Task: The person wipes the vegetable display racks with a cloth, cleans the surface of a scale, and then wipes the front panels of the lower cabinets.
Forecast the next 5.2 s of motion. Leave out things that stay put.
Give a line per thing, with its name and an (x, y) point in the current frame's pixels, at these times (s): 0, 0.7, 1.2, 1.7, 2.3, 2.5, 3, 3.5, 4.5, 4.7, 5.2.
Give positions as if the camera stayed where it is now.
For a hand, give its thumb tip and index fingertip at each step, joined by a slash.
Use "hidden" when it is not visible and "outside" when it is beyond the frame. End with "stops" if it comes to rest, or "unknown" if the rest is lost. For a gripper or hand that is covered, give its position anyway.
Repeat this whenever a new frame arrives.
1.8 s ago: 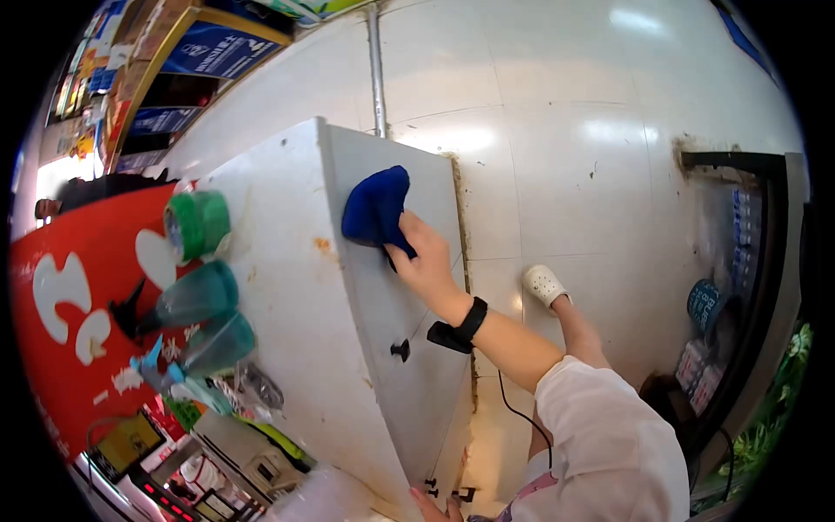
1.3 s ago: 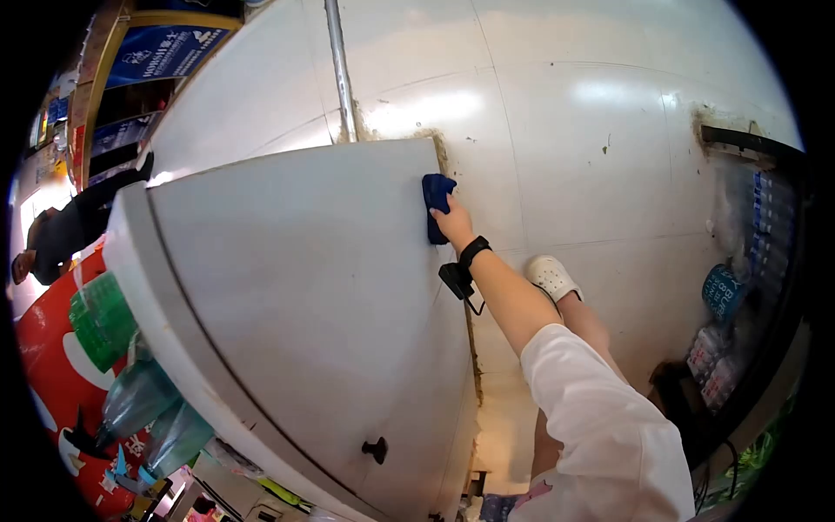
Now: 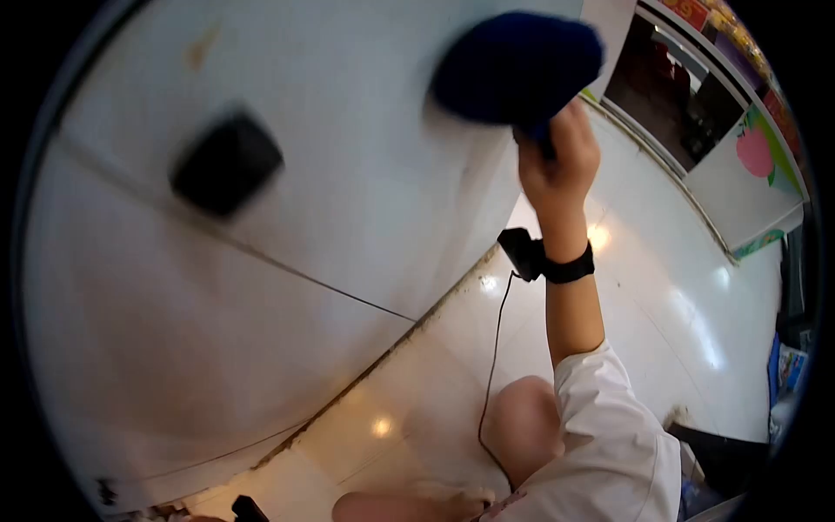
dark blue cloth: (517, 70) outside (404, 275) (345, 326) (498, 154) (304, 389) (46, 370) (345, 392) (338, 399) (222, 464) (145, 497)
left hand: outside/(163, 502) (420, 452)/(411, 448) (428, 460)/(421, 460) (401, 454)/(395, 456) outside outside outside outside outside outside outside

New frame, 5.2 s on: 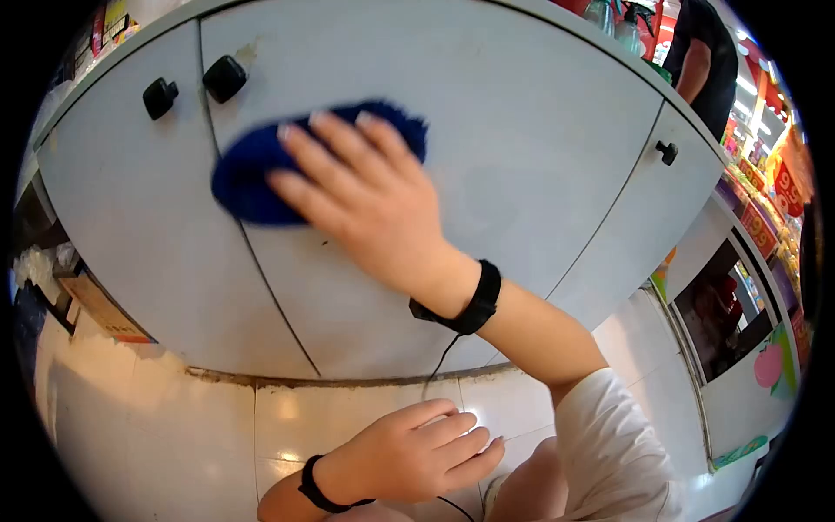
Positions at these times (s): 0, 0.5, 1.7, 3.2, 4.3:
dark blue cloth: (303, 163) (317, 344) (364, 327) (449, 297) (472, 341)
left hand: (469, 446)/(491, 442) (508, 501)/(532, 497) (490, 495)/(501, 487) (503, 454)/(524, 443) (504, 456)/(522, 448)
right hand: (312, 199)/(290, 176) (325, 362)/(311, 354) (389, 341)/(374, 337) (463, 312)/(454, 306) (482, 350)/(476, 348)

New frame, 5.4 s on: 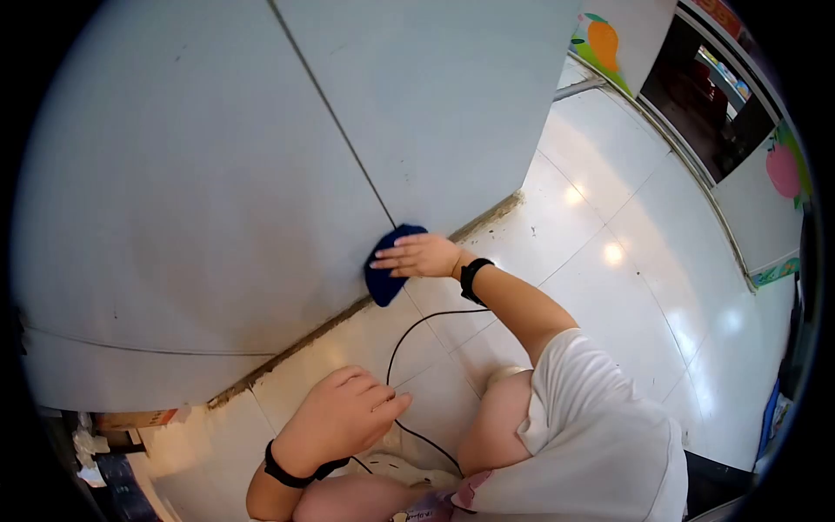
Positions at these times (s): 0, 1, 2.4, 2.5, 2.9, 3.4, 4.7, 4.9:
dark blue cloth: (390, 261) (438, 226) (564, 59) (543, 113) (528, 174) (486, 186) (509, 182) (435, 232)
left hand: (386, 413)/(406, 401) (391, 402)/(404, 393) (423, 344)/(430, 334) (424, 344)/(431, 334) (422, 344)/(431, 333) (398, 380)/(402, 372) (378, 387)/(380, 381) (379, 390)/(381, 381)
right hand: (405, 270)/(394, 272) (451, 233)/(451, 235) (567, 73)/(575, 59) (537, 122)/(549, 109) (520, 175)/(525, 175) (469, 205)/(474, 194) (489, 193)/(491, 199) (423, 257)/(424, 250)

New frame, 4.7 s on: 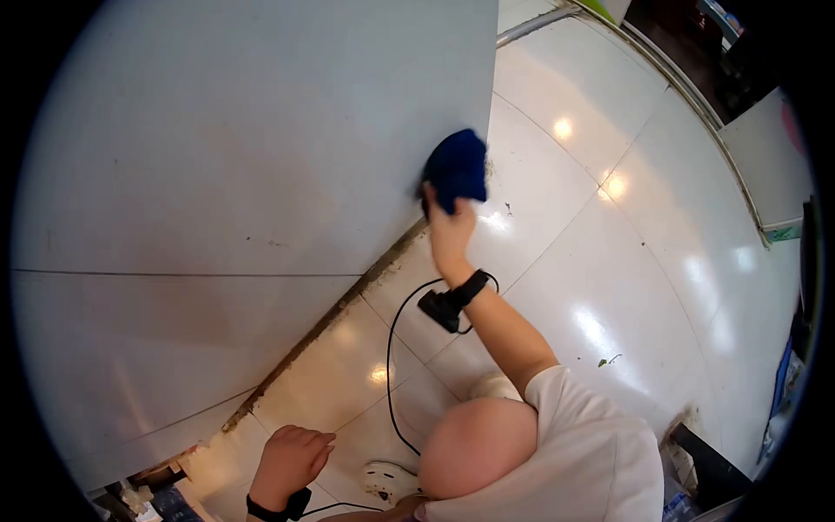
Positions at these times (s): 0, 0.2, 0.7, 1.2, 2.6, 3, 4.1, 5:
dark blue cloth: (457, 168) (372, 249) (318, 339) (336, 425) (287, 392) hidden (118, 470) (168, 465)
left hand: (329, 449)/(331, 441) (330, 453)/(332, 442) (320, 481)/(322, 472) (287, 451)/(292, 415) (268, 521)/(269, 497) (252, 521)/(252, 511) (332, 505)/(346, 504) (348, 506)/(363, 507)
right hand: (429, 191)/(434, 196) (363, 283)/(362, 274) (327, 370)/(325, 361) (369, 412)/(335, 381) (314, 425)/(277, 359) unknown

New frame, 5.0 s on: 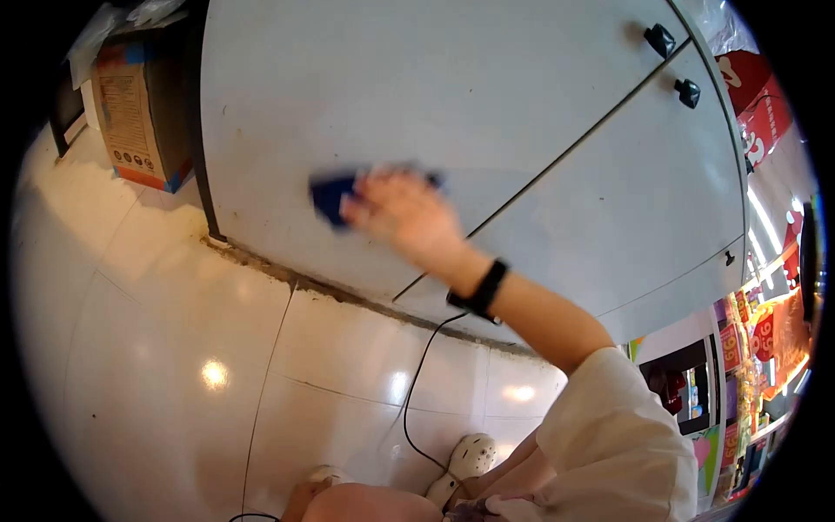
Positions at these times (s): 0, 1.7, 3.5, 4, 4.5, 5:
dark blue cloth: (359, 196) outside hidden (211, 134) (219, 91) (250, 200)
right hand: (376, 220)/(354, 203) outside unknown

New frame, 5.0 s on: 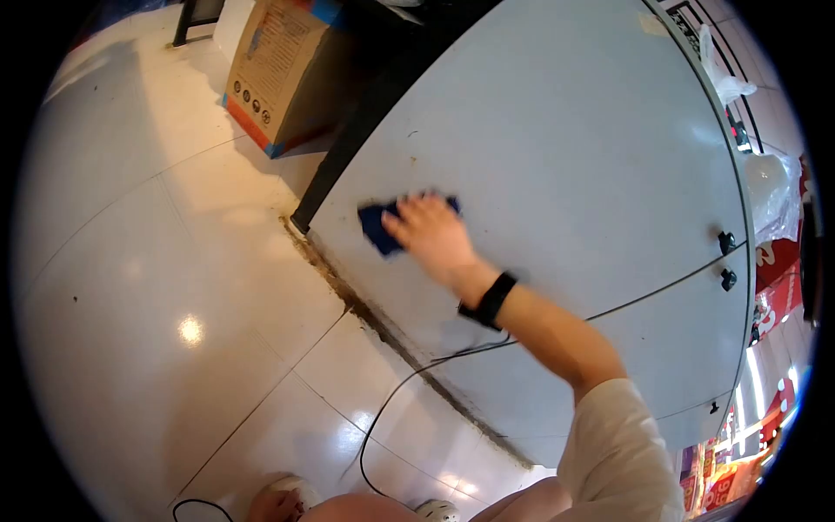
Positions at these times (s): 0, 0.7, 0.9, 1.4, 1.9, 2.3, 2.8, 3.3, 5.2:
dark blue cloth: (394, 223) (352, 152) (320, 199) (391, 310) (405, 345) (453, 424) (462, 407) (495, 425) (499, 434)
left hand: (296, 494)/(290, 506) (297, 491)/(299, 509) (295, 490)/(298, 507) (295, 492)/(299, 508) (294, 492)/(299, 509) (304, 492)/(305, 510) (303, 489)/(302, 509) (304, 485)/(303, 508) (338, 452)/(332, 455)
right hand: (412, 230)/(393, 213) (355, 158)/(340, 140) (324, 213)/(313, 197) (391, 326)/(386, 316) (423, 358)/(404, 340) (457, 421)/(450, 411) (465, 398)/(466, 400) (502, 421)/(503, 416) (513, 432)/(506, 430)

